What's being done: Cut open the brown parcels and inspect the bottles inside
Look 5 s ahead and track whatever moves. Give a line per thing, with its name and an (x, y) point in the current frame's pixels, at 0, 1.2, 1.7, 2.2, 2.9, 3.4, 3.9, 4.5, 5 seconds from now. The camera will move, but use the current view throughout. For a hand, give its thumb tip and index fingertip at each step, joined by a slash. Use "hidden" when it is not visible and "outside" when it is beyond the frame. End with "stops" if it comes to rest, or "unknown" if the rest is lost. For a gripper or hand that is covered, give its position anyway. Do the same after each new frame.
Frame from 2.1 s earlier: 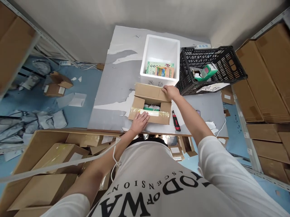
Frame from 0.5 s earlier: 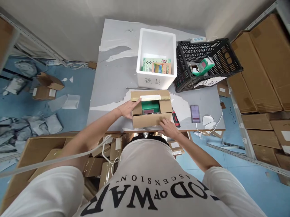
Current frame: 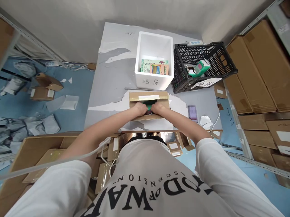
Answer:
crumpled paper with green print: hidden hidden hidden (150, 100) (149, 96) (130, 101) (114, 106) stops

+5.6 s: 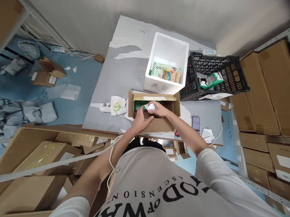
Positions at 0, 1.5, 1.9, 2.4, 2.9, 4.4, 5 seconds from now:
brown cardboard parcel: (154, 111) (155, 109) (157, 108) (157, 101) (158, 108) stops
small white paper wad: (150, 107) (101, 102) stops
green and white product box: (140, 107) (149, 106) (164, 100) (173, 120) (153, 123) (157, 118) (156, 119)
left hand: (152, 116)/(146, 107) (149, 119)/(154, 110) (149, 115)/(153, 108) (149, 106)/(153, 93) (149, 119)/(153, 105) (157, 121)/(152, 106) (155, 128)/(156, 114)
right hand: (148, 112)/(146, 106) (161, 110)/(155, 101) (175, 107)/(170, 94) (186, 129)/(179, 116) (157, 128)/(152, 118) (166, 123)/(165, 117) (155, 125)/(158, 121)

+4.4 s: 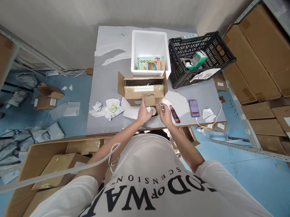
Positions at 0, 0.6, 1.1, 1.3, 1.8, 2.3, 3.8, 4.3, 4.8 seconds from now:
white bottle: (152, 111) (152, 111) (151, 108) (154, 107) (163, 95) (163, 98) (162, 101) (163, 96) (160, 93)
left hand: (152, 110)/(144, 97) (152, 117)/(149, 103) (154, 116)/(150, 104) (157, 118)/(150, 103) (164, 119)/(154, 106) (156, 118)/(155, 110) (156, 114)/(158, 111) (155, 115)/(155, 109) (143, 108)/(153, 109)
right hand: (160, 109)/(159, 104) (151, 114)/(154, 110) (155, 112)/(154, 105) (162, 105)/(161, 98) (169, 71)/(168, 69) (182, 73)/(168, 73) (169, 88)/(167, 81) (177, 80)/(168, 73) (174, 77)/(169, 69)

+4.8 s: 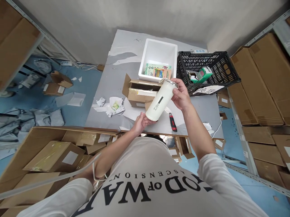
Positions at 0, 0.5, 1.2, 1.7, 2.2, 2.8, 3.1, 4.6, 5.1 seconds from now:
green and white product box: (148, 107) (148, 107) (150, 113) (150, 115) (151, 115) (152, 116) (152, 118) (218, 76) (207, 79)
white bottle: (161, 101) (161, 108) (156, 115) (154, 118) (152, 119) hidden hidden hidden hidden
left hand: (143, 112)/(152, 114) (153, 120)/(144, 109) (148, 117)/(145, 113) (148, 117)/(144, 114) (147, 117)/(144, 114) (149, 124)/(152, 120) (148, 122)/(150, 120) (144, 121)/(143, 119) (137, 114)/(134, 112)
right hand: (175, 90)/(172, 81) (173, 104)/(175, 96) (156, 122)/(156, 109) (152, 124)/(153, 115) (150, 124)/(153, 119) (152, 117)/(153, 107) (152, 123)/(152, 117) (218, 75)/(223, 74) (205, 81)/(211, 78)

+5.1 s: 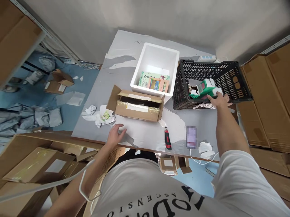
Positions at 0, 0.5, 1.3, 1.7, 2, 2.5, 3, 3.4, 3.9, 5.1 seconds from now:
brown cardboard parcel: (138, 106) (139, 107) (140, 129) (140, 129) (139, 131) (141, 118) (141, 125) (142, 124) (143, 124) (146, 124)
red and black utility knife: (167, 138) (167, 138) (167, 138) (167, 138) (167, 138) (167, 138) (167, 138) (178, 137) (175, 129) (174, 132)
left hand: (125, 129)/(124, 126) (125, 117)/(122, 114) (117, 132)/(121, 127) (121, 143)/(123, 139) (122, 131)/(120, 130) (128, 116)/(121, 120) (131, 127)/(124, 128) (132, 130)/(135, 129) (138, 145)/(138, 131) (137, 144)/(139, 130)
right hand: (208, 96)/(217, 93) (151, 128)/(153, 120) (163, 140)/(161, 137) (156, 147)/(158, 142) (163, 136)/(164, 138) (162, 120)/(161, 124) (163, 128)/(163, 133) (171, 141)/(182, 139) (166, 131)/(168, 121) (178, 136)/(171, 129)

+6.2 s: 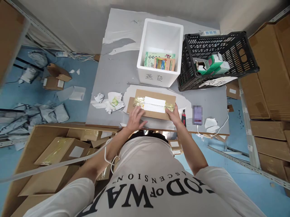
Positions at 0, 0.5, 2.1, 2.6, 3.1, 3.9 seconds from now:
brown cardboard parcel: (154, 105) (154, 106) (195, 178) (182, 154) (182, 154) hidden
crumpled paper with green print: (115, 102) (115, 102) (180, 151) hidden hidden hidden
left hand: (146, 121)/(143, 110) (120, 106)/(104, 96) (184, 155)/(182, 153) unknown
right hand: (166, 108)/(173, 100) (165, 108)/(173, 100) (197, 207)/(192, 200) (183, 186)/(181, 182) (192, 150)/(192, 146) unknown

